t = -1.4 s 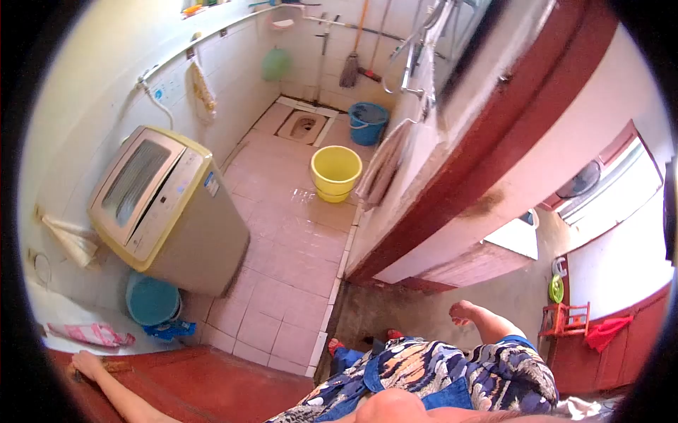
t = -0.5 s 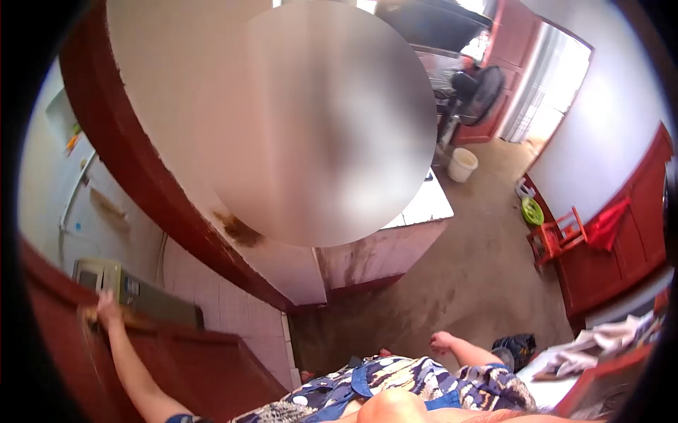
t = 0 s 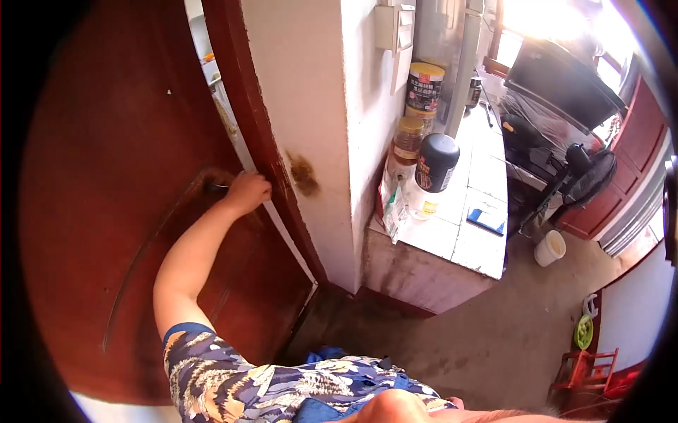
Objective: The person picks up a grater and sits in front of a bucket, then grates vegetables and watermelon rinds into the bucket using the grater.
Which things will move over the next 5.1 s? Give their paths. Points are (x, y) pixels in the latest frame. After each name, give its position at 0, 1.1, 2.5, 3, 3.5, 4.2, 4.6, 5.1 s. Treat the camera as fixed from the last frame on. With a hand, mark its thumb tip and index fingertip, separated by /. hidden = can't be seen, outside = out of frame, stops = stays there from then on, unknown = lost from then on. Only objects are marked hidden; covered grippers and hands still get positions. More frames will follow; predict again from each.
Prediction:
dark red wooden door: (143, 222) hidden (562, 241) stops
left hand: (265, 195)/(262, 194) (434, 251)/(425, 243) (572, 241)/(570, 243) (585, 247)/(583, 248) (580, 225)/(578, 226) (581, 230)/(579, 232) (586, 245)/(585, 246) (579, 274)/(577, 272)
right hand: (442, 402)/(442, 400) (526, 366)/(522, 366) (604, 259)/(602, 260) (600, 234)/(598, 235) (605, 262)/(604, 264) (605, 281)/(603, 282) (606, 308)/(604, 308) (597, 340)/(597, 341)

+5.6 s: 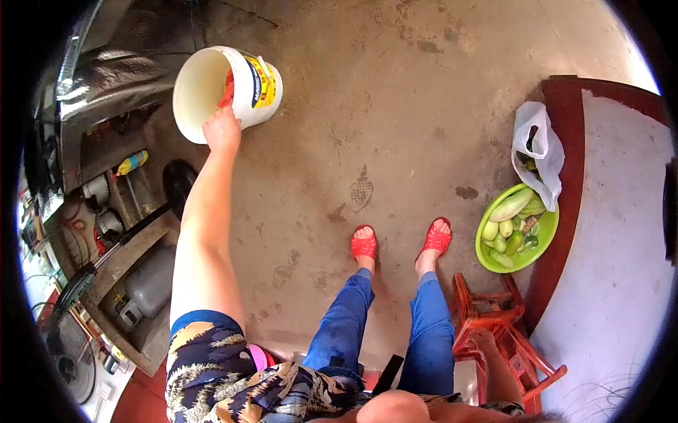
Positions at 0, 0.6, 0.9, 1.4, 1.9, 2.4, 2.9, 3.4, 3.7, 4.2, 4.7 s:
white plastic bucket with yellow label: (226, 93) (261, 134) (321, 216) (362, 269) stops
blue handheld grater: (529, 225) (529, 225) (529, 225) (529, 225) (529, 225) (529, 225) (529, 225) (538, 231) (541, 258) (464, 394) outside
short cut cucumber piece: hidden (536, 230) (536, 230) (536, 230) (533, 228) (536, 246) (484, 288) (376, 307) (371, 268) (375, 256) (375, 256)
long cut cucumber piece: hidden (534, 245) (536, 245) (534, 264) (478, 275) (473, 270) (454, 295) (368, 333) (370, 290) (364, 297) (364, 297)
left hand: (232, 121)/(226, 116) (277, 184)/(272, 184) (348, 269)/(345, 271) (459, 307)/(458, 294) (499, 262)/(496, 263) (499, 272)/(496, 262) (495, 299)/(491, 292) (390, 313)/(387, 309) (378, 283)/(374, 280) (365, 396)/(364, 395) outside
right hand: (470, 335)/(471, 333) (501, 297)/(500, 297) (537, 246)/(538, 239) (539, 267)/(541, 258) (538, 229)/(538, 222) (539, 250)/(543, 244) (517, 259)/(512, 254) (536, 227)/(538, 222) (544, 254)/(547, 245) (468, 391)/(459, 378) outside

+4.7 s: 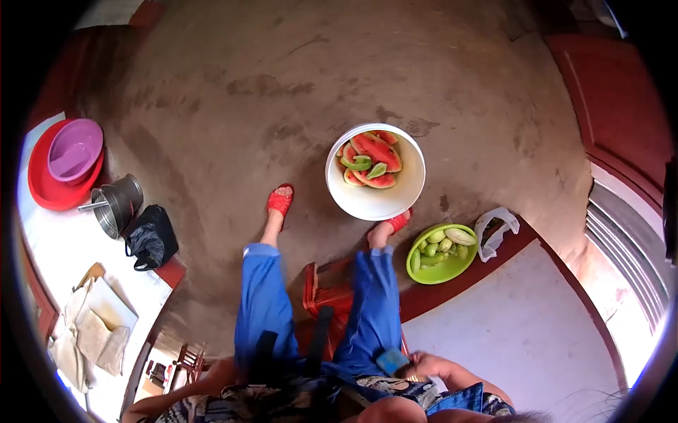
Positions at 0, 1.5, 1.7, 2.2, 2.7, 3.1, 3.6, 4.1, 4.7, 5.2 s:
white plastic bucket with yellow label: (375, 172) (306, 190) (301, 197) (273, 250) stops
blue handheld grater: (403, 369) (350, 188) (341, 199) (257, 247) (225, 247) (243, 215) (248, 218) (248, 232) (237, 297) (274, 270)
short cut cucumber piece: (377, 170) (377, 170) (377, 170) (354, 174) (331, 177) (314, 180) (293, 210) (265, 242) (271, 272) (279, 268)
left hand: (248, 353)/(249, 351) (274, 220)/(276, 214) (267, 232)/(256, 225) (264, 276)/(267, 267) (248, 275)/(240, 258) (260, 241)/(258, 237) (272, 231)/(262, 227) (272, 240)/(265, 234) (256, 300)/(251, 293) (280, 272)/(284, 266)
right hand: (399, 374)/(399, 370) (355, 175)/(352, 163) (343, 185)/(339, 172) (273, 227)/(271, 221) (314, 179)/(322, 177) (313, 191)/(319, 177) (286, 221)/(289, 205) (265, 247)/(258, 242) (265, 271)/(269, 267) (281, 278)/(278, 265)

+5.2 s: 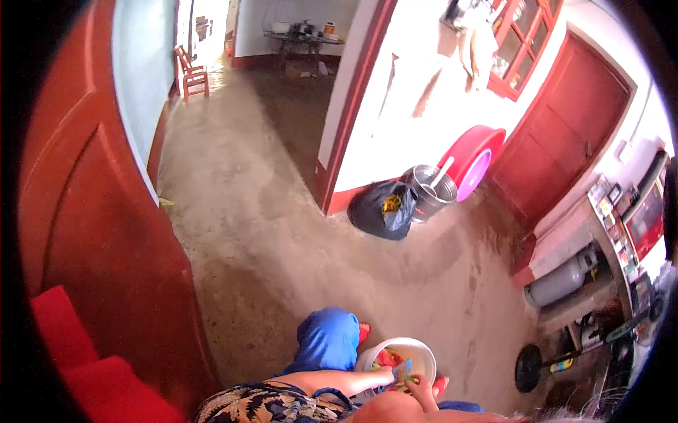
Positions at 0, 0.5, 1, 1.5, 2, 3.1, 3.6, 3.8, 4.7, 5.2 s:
short cut cucumber piece: (412, 380) (410, 367) (410, 370) (401, 368) (392, 370) (397, 369) (400, 363) (398, 370) (392, 371) (405, 368)
left hand: (395, 377)/(392, 378) (389, 374)/(394, 364) stops
right hand: (406, 381)/(410, 378) (407, 369)/(413, 366) (407, 372)/(413, 366) (403, 372)/(407, 367) (397, 374)/(401, 367) (398, 372)/(400, 366) (400, 368)/(402, 363) (398, 370)/(400, 365) (398, 371)/(398, 365) (405, 368)/(407, 364)

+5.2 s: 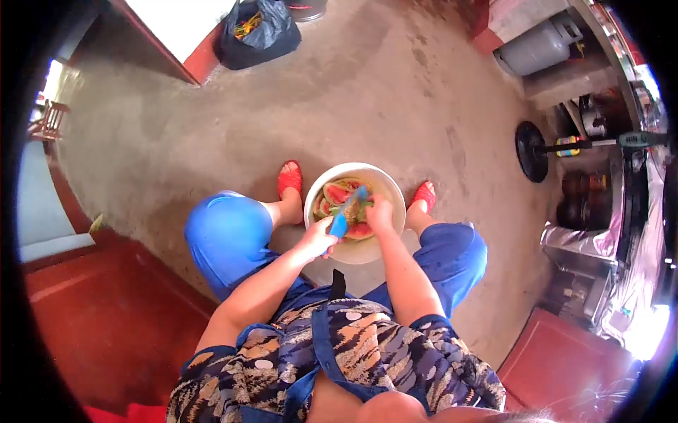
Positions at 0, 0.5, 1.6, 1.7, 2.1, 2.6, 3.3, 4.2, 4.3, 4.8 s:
blue handheld grater: (349, 211) (345, 210) (354, 214) (351, 212) (342, 209) (343, 216) (343, 218) (334, 205) (330, 201) (332, 199)
short cut cucumber piece: (366, 207) (362, 202) (366, 210) (374, 203) (347, 212) (348, 217) (348, 211) hidden hidden hidden
left hand: (336, 238)/(341, 221) (335, 237)/(339, 222) (339, 241)/(343, 227) (337, 240)/(341, 227) (334, 233)/(337, 223) (334, 238)/(338, 231) (333, 241)/(336, 233) (326, 236)/(327, 224) (320, 233)/(319, 218) (321, 230)/(322, 216)
right hand: (365, 207)/(367, 199) (361, 207)/(363, 199) (370, 211)/(373, 205) (373, 207)/(376, 202) (354, 217)/(356, 208) (352, 223)/(353, 217) (360, 218)/(362, 212) (358, 218)/(360, 212) (345, 219)/(347, 212) (337, 231)/(345, 221)

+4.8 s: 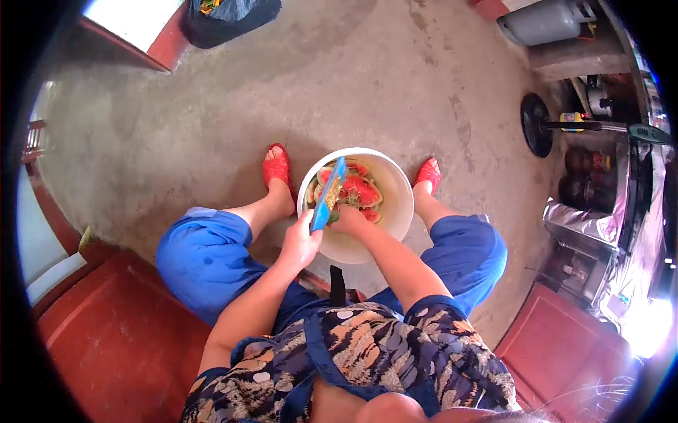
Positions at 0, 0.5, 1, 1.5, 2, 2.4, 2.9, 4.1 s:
blue handheld grater: (328, 195) (345, 199) (340, 203) (339, 207) (340, 210) (341, 210) (346, 216) (340, 212)
long cut cucumber piece: (335, 215) (360, 223) (354, 228) (350, 220) (352, 217) (346, 221) (366, 200) (361, 230)
left hand: (319, 232)/(318, 215) (332, 236)/(335, 220) (329, 239)/(331, 223) (330, 240)/(335, 224) (329, 241)/(334, 230) (328, 241)/(333, 230) (329, 247)/(333, 237) (327, 240)/(332, 231)
right hand: (335, 223)/(343, 211) (365, 231)/(363, 210) (353, 241)/(355, 218) (347, 226)/(354, 210) (350, 218)/(355, 206) (348, 217)/(354, 208) (359, 201)/(367, 195) (356, 217)/(353, 209)

